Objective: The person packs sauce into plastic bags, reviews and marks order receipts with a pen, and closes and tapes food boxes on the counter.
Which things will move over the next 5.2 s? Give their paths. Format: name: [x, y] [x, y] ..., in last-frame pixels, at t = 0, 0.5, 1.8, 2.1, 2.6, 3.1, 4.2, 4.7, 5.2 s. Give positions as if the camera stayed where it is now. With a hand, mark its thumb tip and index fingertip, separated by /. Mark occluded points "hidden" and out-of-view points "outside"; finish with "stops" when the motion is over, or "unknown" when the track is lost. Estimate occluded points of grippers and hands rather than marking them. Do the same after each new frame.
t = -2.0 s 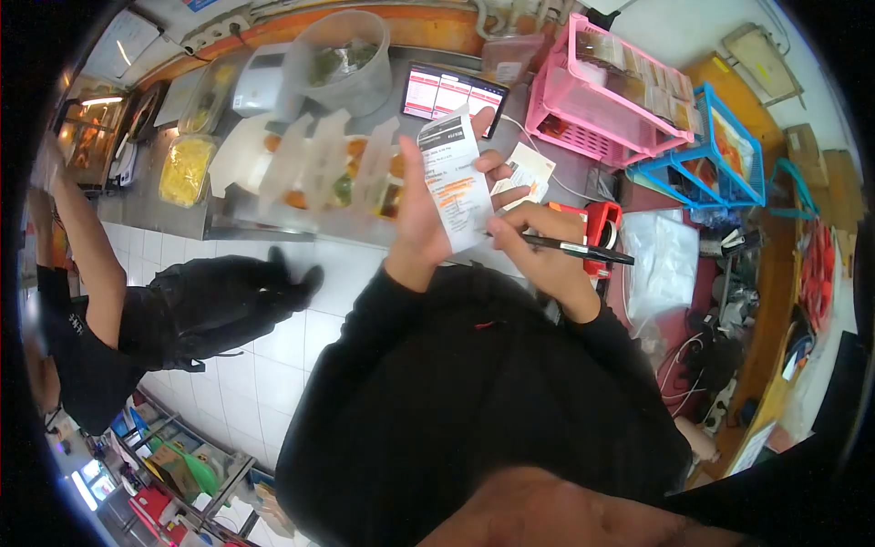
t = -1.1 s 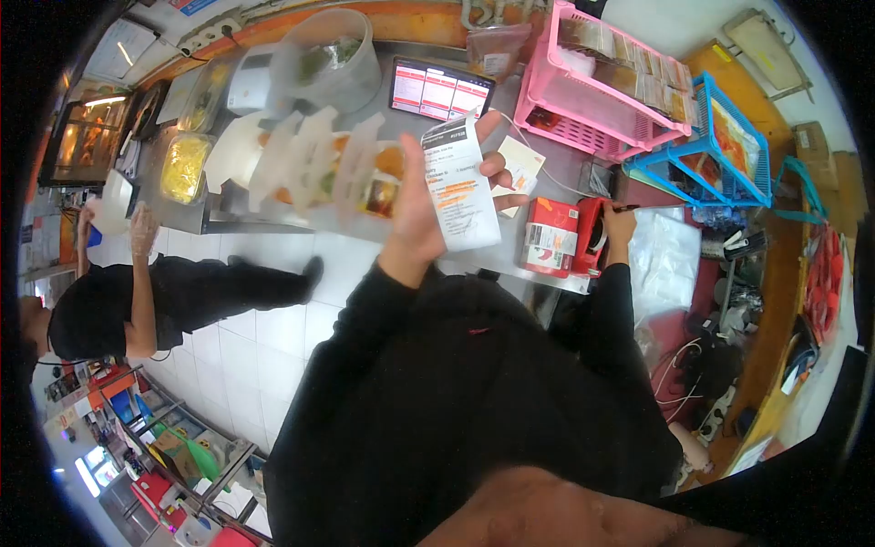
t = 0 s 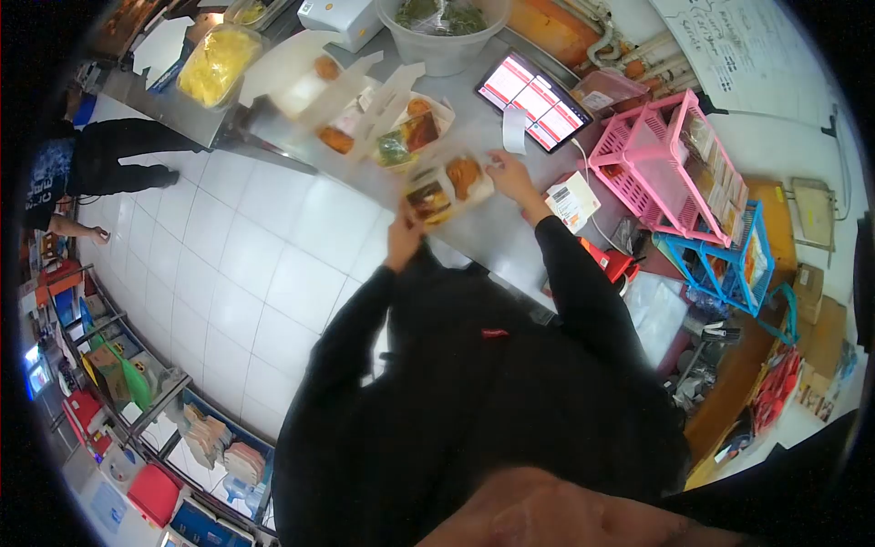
cream and red food box: [447, 189] [454, 217] [455, 219] [457, 220] [454, 212] [478, 217] [541, 220] [503, 229] [455, 206]
left hand: [419, 221]/[401, 195] [406, 212]/[385, 189] [427, 204]/[419, 207] [439, 216]/[432, 187] [436, 234]/[465, 226] [457, 239]/[480, 190] [526, 253]/[533, 190] [501, 243]/[506, 224] [443, 199]/[417, 169]
right hand: [485, 167]/[488, 154] [504, 184]/[514, 174] [486, 211]/[493, 213] [479, 220]/[500, 192] [474, 242]/[458, 212] [494, 245]/[504, 215] [561, 284]/[554, 288] [528, 243]/[528, 261] [474, 118]/[475, 115]

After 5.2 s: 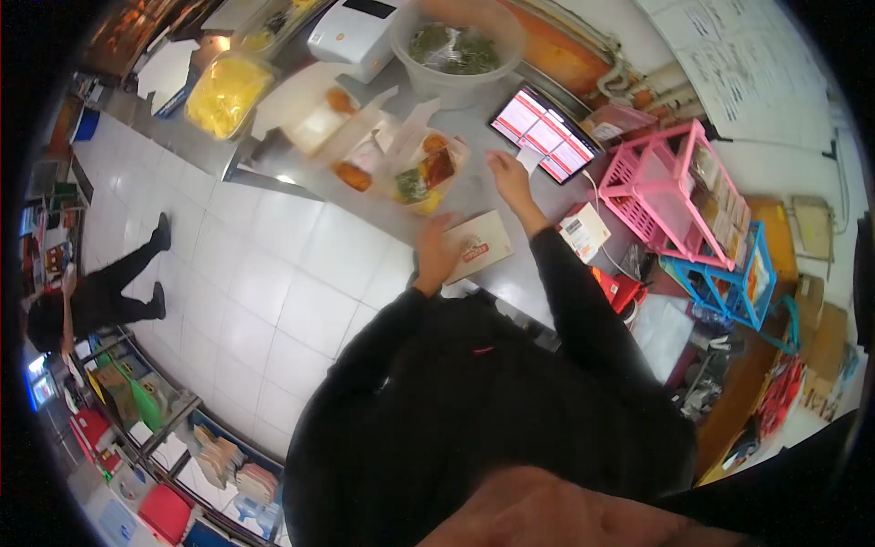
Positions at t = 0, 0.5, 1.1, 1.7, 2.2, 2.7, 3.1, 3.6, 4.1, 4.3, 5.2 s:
cream and red food box: [427, 172] [435, 188] [475, 248] [483, 258] [479, 252] [473, 250] [478, 255] [482, 254] stops
left hand: [463, 240]/[438, 209] [405, 220]/[388, 193] [441, 260]/[433, 234] [433, 229]/[436, 221] [441, 248]/[438, 241] [450, 241]/[436, 243] [465, 286]/[489, 252] [472, 289]/[491, 257] [476, 279]/[497, 242] [474, 284]/[494, 248] [479, 279]/[498, 249]
right hand: [491, 157]/[492, 153] [479, 175]/[480, 164] [525, 268]/[521, 258] [529, 216]/[530, 206] [518, 250]/[517, 237] [508, 246]/[517, 239] [495, 290]/[485, 235] [491, 288]/[489, 251] [501, 282]/[497, 242] [501, 287]/[500, 251] [501, 280]/[499, 256]

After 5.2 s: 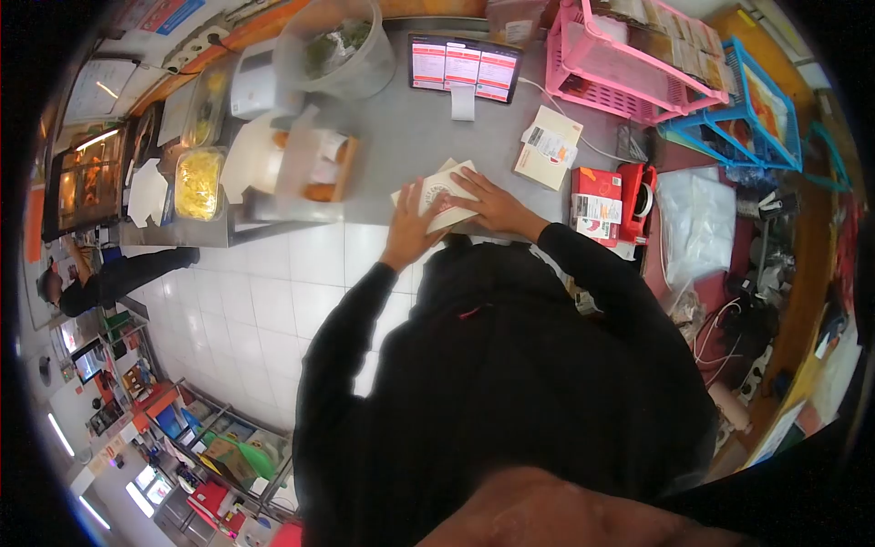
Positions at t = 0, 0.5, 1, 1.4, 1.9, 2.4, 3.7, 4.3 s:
white order receipt with orange highlights: [462, 103] [462, 103] [462, 103] [462, 103] [462, 103] [462, 103] [451, 224] [430, 207]
cream and red food box: [440, 198] [440, 199] [454, 197] [478, 192] [491, 173] [463, 200] [430, 192] [433, 203]
left hand: [446, 228]/[445, 192] [449, 234]/[444, 192] [454, 231]/[441, 166] [476, 219]/[455, 149] [496, 209]/[460, 139] [456, 211]/[446, 180] [427, 215]/[424, 205] [447, 234]/[425, 198]
right hand: [468, 220]/[448, 199] [465, 227]/[449, 198] [623, 207]/[627, 194] [647, 235]/[646, 241] [578, 237]/[580, 242] [481, 201]/[499, 214] [460, 205]/[459, 204] [647, 213]/[647, 209]

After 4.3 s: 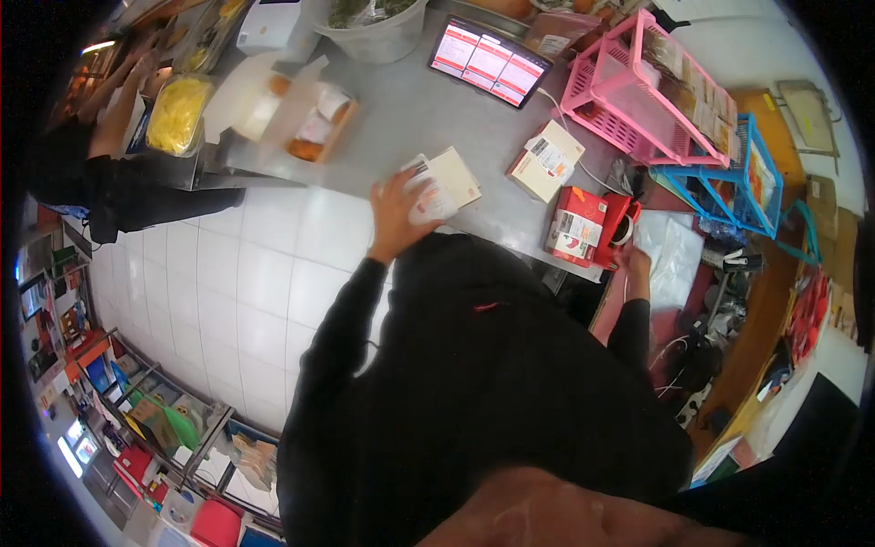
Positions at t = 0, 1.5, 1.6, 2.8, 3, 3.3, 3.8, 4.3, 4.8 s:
white order receipt with orange highlights: [428, 190] [424, 193] [425, 192] [470, 113] stops
black pen: hidden hidden hidden [598, 173] [471, 162] [365, 112] [374, 103] [472, 141] [486, 181]
cream and red food box: [437, 187] [431, 190] [431, 192] [454, 105] stops
white order receipt with orange highlights: [325, 111] [325, 111] [325, 111] [328, 103] [336, 111] [320, 109] [339, 96] [431, 113] [428, 146]
white and yellow food box: [319, 126] [319, 126] [319, 126] [319, 126] [319, 126] [319, 126] [319, 130] [356, 153] [370, 157]
left hand: [439, 222]/[428, 180] [439, 221]/[399, 166] [433, 212]/[372, 176] [327, 105]/[319, 90] [325, 108]/[326, 84] [302, 134]/[295, 74] [309, 154]/[289, 152] [360, 184]/[329, 183] [385, 118]/[423, 76]
right hand: [624, 243]/[624, 239] [465, 180]/[488, 164] [502, 155]/[509, 154] [595, 167]/[588, 168] [471, 127]/[467, 129] [335, 125]/[334, 97] [334, 117]/[341, 64] [434, 134]/[450, 86] [452, 177]/[474, 102]

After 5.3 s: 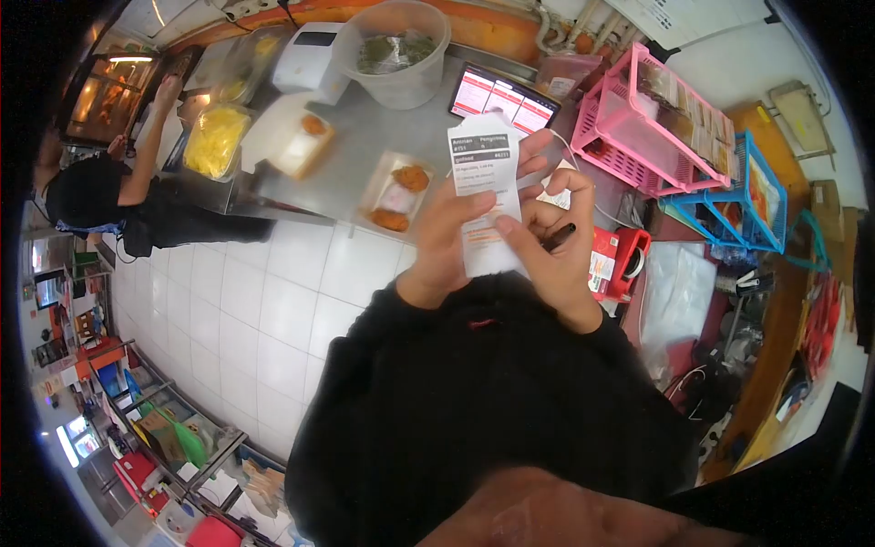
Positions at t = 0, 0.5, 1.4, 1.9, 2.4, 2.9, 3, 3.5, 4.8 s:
black pen: [556, 238] [612, 242] [631, 239] [578, 246] [592, 226] [578, 261] [587, 254] [601, 267] hidden
white order receipt with orange highlights: [488, 196] [472, 197] [474, 190] [514, 192] [467, 178] [471, 178] [467, 181] [478, 184] [505, 196]
left hand: [480, 181]/[507, 118] [435, 160]/[498, 131] [443, 152]/[496, 136] [488, 172]/[537, 161] [434, 159]/[491, 139] [438, 161]/[502, 142] [434, 162]/[497, 141] [448, 160]/[510, 138] [490, 198]/[521, 161]
right hand: [503, 223]/[543, 178] [682, 236]/[582, 220] [607, 197]/[593, 182] [523, 225]/[567, 203] [584, 209]/[562, 173] [507, 231]/[494, 222] [516, 224]/[502, 220] [546, 234]/[534, 230] [536, 254]/[536, 221]

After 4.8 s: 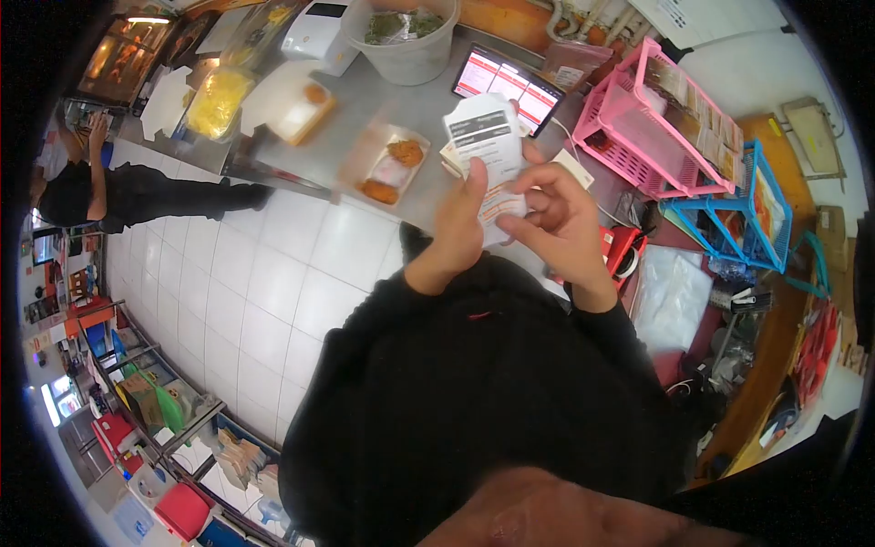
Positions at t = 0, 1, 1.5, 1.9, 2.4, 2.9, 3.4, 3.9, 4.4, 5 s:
white order receipt with orange highlights: [491, 167] [431, 72] [420, 121] stops
white and yellow food box: [392, 168] [373, 165] [366, 164] [373, 166] [375, 170] [364, 161] [371, 165] [380, 168] [437, 227] [454, 203]
left hand: [461, 151]/[504, 123] [336, 163]/[343, 151] [336, 165]/[327, 142] [341, 159]/[338, 149] [342, 159]/[346, 159] [347, 177]/[363, 137] [347, 187]/[368, 170] [357, 186]/[380, 144] [425, 252]/[439, 200] [450, 237]/[431, 181]
right hand: [511, 220]/[514, 184] [392, 83]/[388, 58] [379, 142]/[395, 142] [384, 152]/[401, 144] [393, 153]/[397, 161] [353, 177]/[359, 135] [366, 182]/[361, 153] [405, 190]/[405, 180] [625, 280]/[623, 281] [521, 268]/[517, 273]

